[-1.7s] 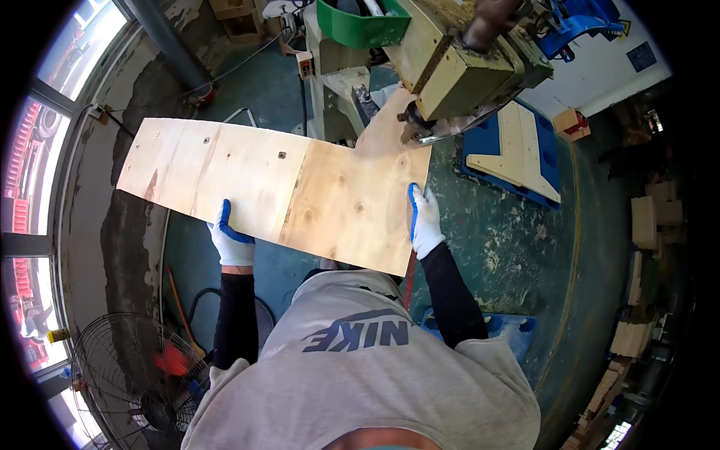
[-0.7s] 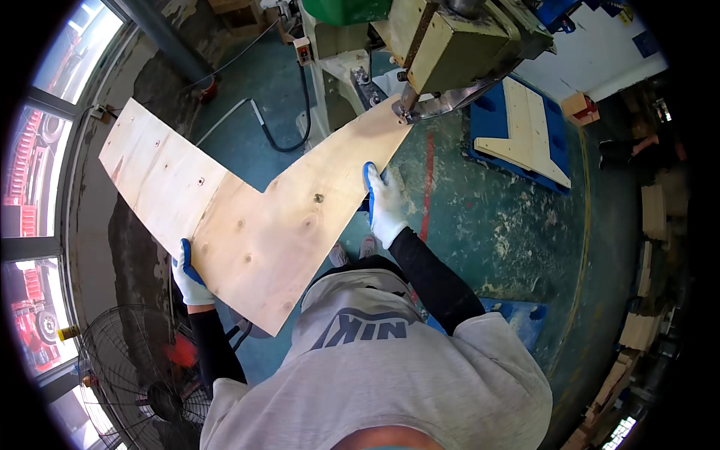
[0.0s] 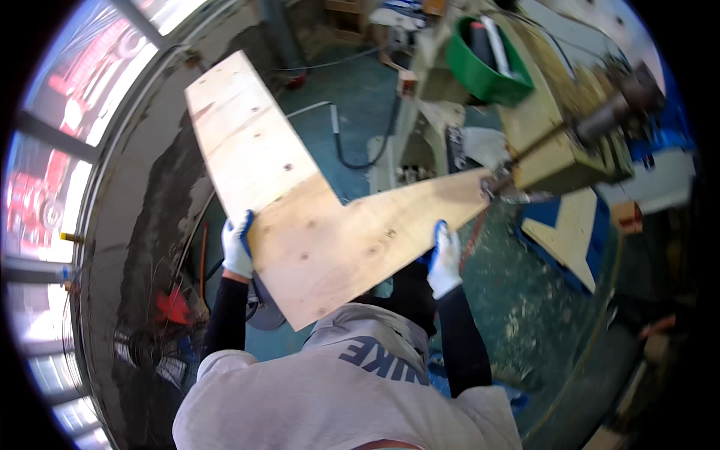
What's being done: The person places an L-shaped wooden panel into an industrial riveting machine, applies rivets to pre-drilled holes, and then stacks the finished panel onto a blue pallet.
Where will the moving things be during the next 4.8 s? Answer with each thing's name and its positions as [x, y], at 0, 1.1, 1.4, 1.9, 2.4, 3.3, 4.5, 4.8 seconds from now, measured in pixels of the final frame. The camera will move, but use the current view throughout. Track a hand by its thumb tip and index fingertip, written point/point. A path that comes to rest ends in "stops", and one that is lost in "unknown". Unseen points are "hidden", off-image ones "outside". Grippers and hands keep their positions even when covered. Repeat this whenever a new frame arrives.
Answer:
L-shaped plywood panel with darker short arm: [281, 202] [409, 302] [507, 297] [597, 279] [596, 259] [572, 245] stops
left hand: [249, 214]/[249, 207] [374, 291]/[375, 288] [508, 290]/[504, 288] [600, 272]/[595, 268] [589, 269]/[586, 261] [558, 206]/[552, 196] [551, 215]/[545, 208] [546, 239]/[541, 232]
right hand: [441, 222]/[433, 216] [523, 293]/[518, 288] [578, 368]/[582, 374] [604, 291]/[602, 294] [601, 269]/[600, 269] [582, 235]/[587, 237] [578, 239]/[581, 240] [575, 259]/[578, 260]

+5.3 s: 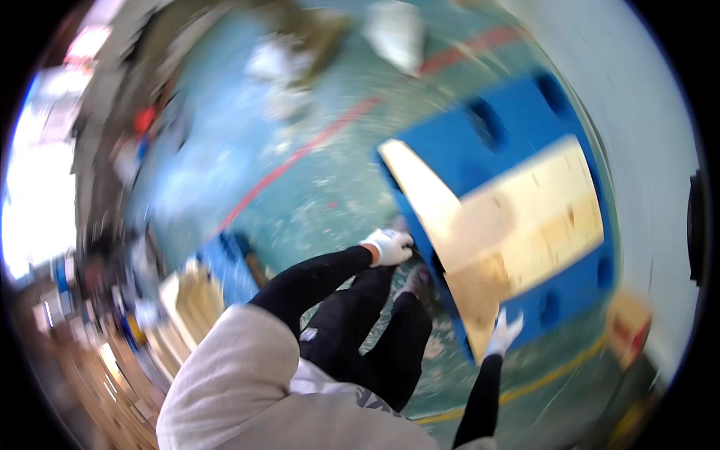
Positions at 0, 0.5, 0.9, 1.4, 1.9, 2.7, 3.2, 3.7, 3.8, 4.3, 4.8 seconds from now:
pale L-shaped plywood panel: hidden [176, 318] [176, 318] [172, 311] [147, 306] [92, 189] [88, 159] [167, 216] [158, 199] [117, 177] [108, 184]
left hand: [409, 250]/[407, 240] [257, 315]/[261, 310] [190, 279]/[191, 290] [190, 277]/[182, 286] [161, 300]/[157, 305] [108, 211]/[104, 209] [93, 186]/[96, 184] [142, 182]/[147, 187] [142, 170]/[147, 175] [108, 164]/[115, 159] [93, 167]/[99, 157]
right hand: [503, 308]/[517, 308] [389, 251]/[396, 244] [265, 264]/[271, 261] [214, 258]/[221, 255] [160, 289]/[164, 286] [93, 170]/[87, 162] [196, 268]/[221, 266] [191, 270]/[204, 258] [178, 243]/[192, 237] [114, 227]/[126, 208] [117, 259]/[129, 237]

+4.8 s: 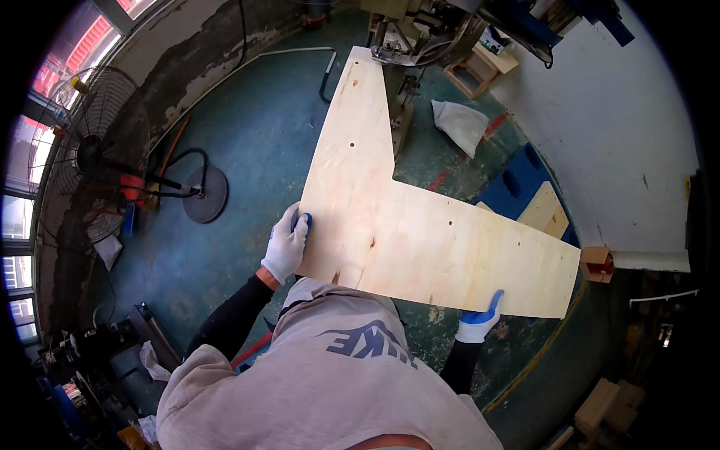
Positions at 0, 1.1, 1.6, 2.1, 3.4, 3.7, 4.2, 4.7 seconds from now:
pale L-shaped plywood panel: [416, 238] [433, 234] [439, 233] [419, 127] [399, 138] [402, 127] [404, 148] [417, 132]
left hand: [305, 218]/[305, 205] [317, 203]/[313, 173] [322, 198]/[316, 169] [335, 101]/[334, 84] [320, 108]/[323, 88] [315, 107]/[317, 88] [300, 103]/[301, 93] [352, 146]/[379, 151]
right hand: [503, 291]/[494, 274] [514, 292]/[505, 276] [516, 291]/[507, 273] [512, 215]/[505, 203] [482, 246]/[475, 232] [481, 242]/[475, 227] [482, 234]/[479, 221] [485, 230]/[478, 217]

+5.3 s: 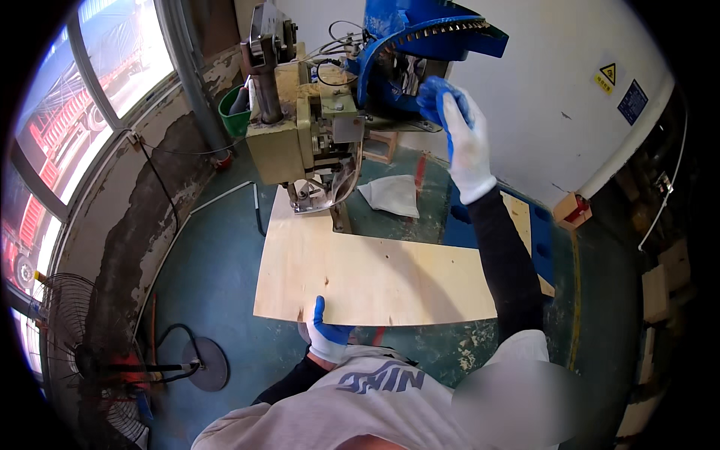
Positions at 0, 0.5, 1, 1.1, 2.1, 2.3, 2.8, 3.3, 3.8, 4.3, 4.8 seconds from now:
pale L-shaped plywood panel: [366, 279] [366, 277] [363, 282] [363, 279] [364, 282] [360, 284] [275, 286] [278, 250] [295, 243] stops
left hand: [318, 298]/[337, 288] [319, 299]/[336, 287] [319, 302]/[336, 289] [318, 299]/[335, 288] [316, 301]/[334, 290] [313, 303]/[330, 295] [231, 312]/[245, 302] [232, 266]/[243, 262] [248, 261]/[263, 257] [250, 261]/[267, 259] [241, 270]/[255, 266]
right hand: [447, 97]/[432, 93] [415, 37]/[403, 53] [449, 32]/[430, 41] [429, 33]/[415, 49] [529, 301]/[532, 307] [505, 316]/[490, 310] [434, 282]/[419, 274] [428, 283]/[421, 272] [439, 269]/[431, 262] [439, 267]/[433, 259] [441, 275]/[432, 265]

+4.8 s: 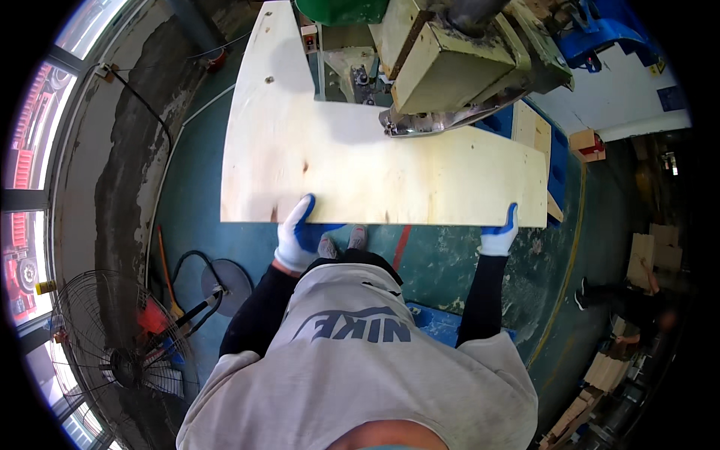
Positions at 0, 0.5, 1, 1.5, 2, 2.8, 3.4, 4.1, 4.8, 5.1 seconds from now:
pale L-shaped plywood panel: [360, 165] [272, 194] [268, 179] [268, 178] [270, 182] [225, 203] [200, 193] [200, 190] [185, 200] [178, 202]
left hand: [296, 206]/[313, 196] [214, 235]/[224, 226] [215, 218]/[223, 206] [218, 213]/[226, 203] [236, 213]/[251, 200] [175, 238]/[182, 225] [163, 226]/[171, 215] [163, 225]/[171, 213] [152, 234]/[157, 224] [150, 238]/[156, 227]
right hand: [513, 207]/[501, 192] [463, 213]/[449, 199] [459, 198]/[447, 185] [456, 188]/[446, 178] [457, 187]/[449, 177] [461, 202]/[458, 192] [439, 172]/[436, 161] [443, 201]/[436, 206] [409, 179]/[406, 184] [412, 179]/[401, 181]

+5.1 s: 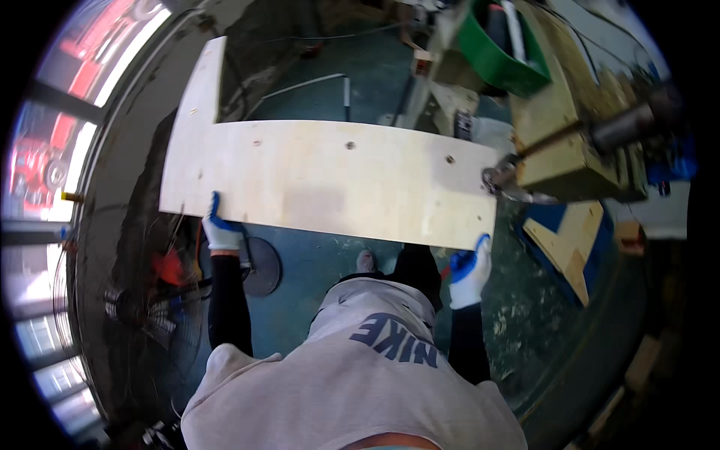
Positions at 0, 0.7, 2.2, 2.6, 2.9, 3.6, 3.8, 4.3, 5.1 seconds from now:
pale L-shaped plywood panel: [264, 174] [268, 164] [290, 234] [476, 303] [551, 307] [606, 246] [591, 242] [572, 234] [564, 234]
left hand: [216, 194]/[225, 186] [213, 186]/[219, 176] [210, 244]/[216, 231] [441, 316]/[446, 312] [546, 320]/[545, 312] [603, 232]/[600, 230] [589, 234]/[586, 232] [567, 227]/[562, 222] [555, 239]/[550, 231]
right hand: [487, 237]/[475, 235] [475, 223]/[465, 226] [502, 287]/[494, 278] [503, 312]/[503, 303] [573, 313]/[574, 307] [600, 275]/[598, 272] [588, 268]/[586, 267] [572, 255]/[572, 256] [564, 260]/[565, 259]

